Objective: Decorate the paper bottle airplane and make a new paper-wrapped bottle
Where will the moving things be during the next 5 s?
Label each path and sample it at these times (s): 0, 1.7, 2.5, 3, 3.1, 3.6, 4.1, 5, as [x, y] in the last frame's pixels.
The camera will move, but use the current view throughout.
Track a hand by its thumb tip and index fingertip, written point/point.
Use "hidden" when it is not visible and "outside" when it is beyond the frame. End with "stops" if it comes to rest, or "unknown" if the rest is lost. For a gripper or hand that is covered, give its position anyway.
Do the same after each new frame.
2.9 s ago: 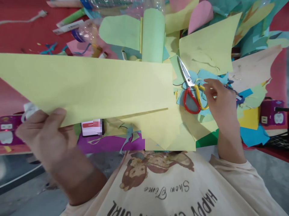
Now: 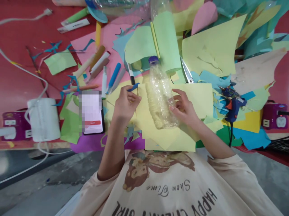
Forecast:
yellow paper strip: [177, 101] [181, 100] [180, 102] [180, 103] [179, 104] [178, 106] [177, 107] [164, 106]
clear bottle with purple cap: [161, 96] [163, 88] [162, 90] [162, 91] [162, 92] [161, 92] [160, 93] [157, 91]
left hand: [140, 98]/[133, 89] [152, 93]/[156, 83] [159, 98]/[159, 85] [161, 98]/[160, 87] [161, 98]/[161, 87] [161, 98]/[160, 88] [155, 96]/[159, 87] [151, 94]/[158, 93]
right hand: [167, 108]/[171, 91] [165, 111]/[170, 86] [164, 111]/[172, 84] [163, 112]/[172, 86] [162, 113]/[171, 86] [164, 113]/[159, 97] [165, 115]/[161, 97] [163, 116]/[161, 95]

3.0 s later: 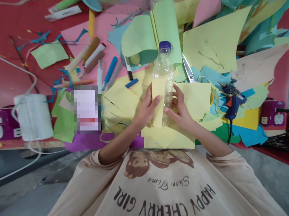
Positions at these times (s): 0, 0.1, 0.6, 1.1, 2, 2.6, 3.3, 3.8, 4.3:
yellow paper strip: [180, 100] [179, 101] [178, 103] [177, 104] [163, 103] [159, 102] [158, 102] [153, 105] [153, 106]
clear bottle with purple cap: [163, 87] [162, 88] [162, 88] [160, 89] [156, 87] [154, 86] [153, 86] [152, 87] [152, 89]
left hand: [161, 95]/[160, 83] [161, 95]/[161, 84] [161, 95]/[160, 84] [155, 93]/[158, 83] [150, 90]/[158, 90] [150, 92]/[156, 88] [146, 91]/[157, 89] unknown
right hand: [163, 109]/[172, 82] [162, 110]/[172, 82] [164, 110]/[158, 93] [165, 113]/[161, 94] [163, 114]/[160, 92] [163, 113]/[158, 90] [163, 115]/[159, 90] [162, 116]/[158, 93] [163, 115]/[157, 95]

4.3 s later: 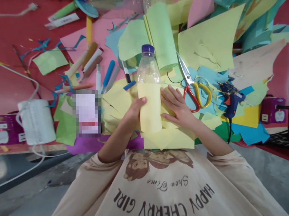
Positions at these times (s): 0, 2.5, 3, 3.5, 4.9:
yellow paper strip: [151, 107] [158, 105] [157, 107] [158, 105] [152, 103]
clear bottle with purple cap: [149, 91] [155, 89] [156, 92] [157, 90] [148, 87]
left hand: [145, 95]/[152, 91] [163, 95]/[149, 69] [166, 99]/[151, 70] [158, 92]/[150, 72] [144, 91]/[151, 91]
right hand: [161, 116]/[154, 96] [168, 100]/[169, 109] [167, 102]/[172, 111] [168, 100]/[170, 109] [228, 109]/[239, 109]

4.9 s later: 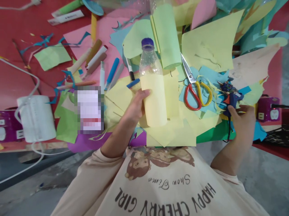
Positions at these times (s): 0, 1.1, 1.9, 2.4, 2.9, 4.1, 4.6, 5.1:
blue hot glue gun: [232, 98] [241, 98] [223, 97] [243, 85] [238, 73] [198, 81] stops
right hand: [227, 108]/[237, 107] [230, 110]/[234, 107] [219, 108]/[224, 111] [233, 98]/[235, 98] [214, 93]/[215, 95] [192, 89]/[194, 97] [191, 90]/[193, 98] [190, 91]/[193, 99]

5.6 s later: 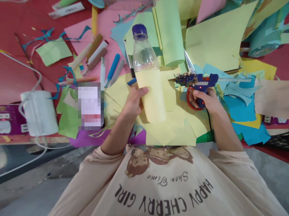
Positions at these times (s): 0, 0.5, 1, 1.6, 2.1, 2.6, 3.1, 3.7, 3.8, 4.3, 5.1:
yellow paper strip: [152, 96] [151, 95] [149, 93] [149, 92] [144, 89] [143, 88] [142, 86] [139, 84] [139, 84] [139, 84] [135, 82]
clear bottle with purple cap: [149, 77] [147, 75] [144, 74] [143, 72] [137, 69] [135, 68] [132, 66] [128, 64] [128, 64] [128, 64] [122, 62]
blue hot glue gun: [200, 82] [199, 84] [199, 85] [198, 86] [195, 88] [194, 89] [193, 90] [192, 91] stops
left hand: [146, 87]/[152, 83] [145, 85]/[150, 83] [142, 84]/[148, 81] [140, 83]/[146, 80] [134, 81]/[143, 79] [131, 79]/[139, 78] [131, 78]/[134, 77] [127, 76]/[131, 76] [127, 76]/[130, 75] [127, 76]/[128, 74] [121, 73]/[125, 74]
right hand: [191, 91]/[196, 99] [189, 92]/[194, 100] [190, 94]/[191, 100] [190, 94]/[190, 100] [187, 97]/[191, 101] [185, 98]/[190, 102] [185, 99]/[191, 103] [183, 101]/[188, 100] stops

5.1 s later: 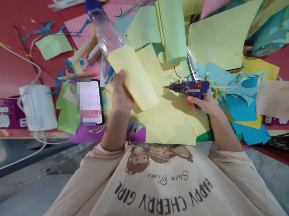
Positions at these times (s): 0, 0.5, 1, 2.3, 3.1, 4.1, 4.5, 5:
yellow paper strip: [135, 78] [132, 76] [127, 73] [152, 92] [156, 96] [158, 97] [161, 93] [168, 99]
clear bottle with purple cap: [123, 58] [119, 56] [111, 54] [148, 73] [155, 78] [158, 78] [158, 73] [171, 82]
blue hot glue gun: [193, 89] [193, 89] [194, 89] [239, 92] stops
left hand: [122, 68]/[126, 70] [116, 67]/[125, 70] [105, 66]/[120, 61] [144, 80]/[148, 80] [154, 85]/[157, 82] [158, 86]/[158, 83] [150, 78]/[163, 83] [167, 102]/[166, 84]
right hand: [184, 99]/[188, 97] [183, 99]/[189, 98] [184, 98]/[189, 98] [201, 88]/[199, 95] [173, 92]/[182, 101] [170, 97]/[175, 105] [167, 102]/[172, 85] [178, 87]/[175, 84]

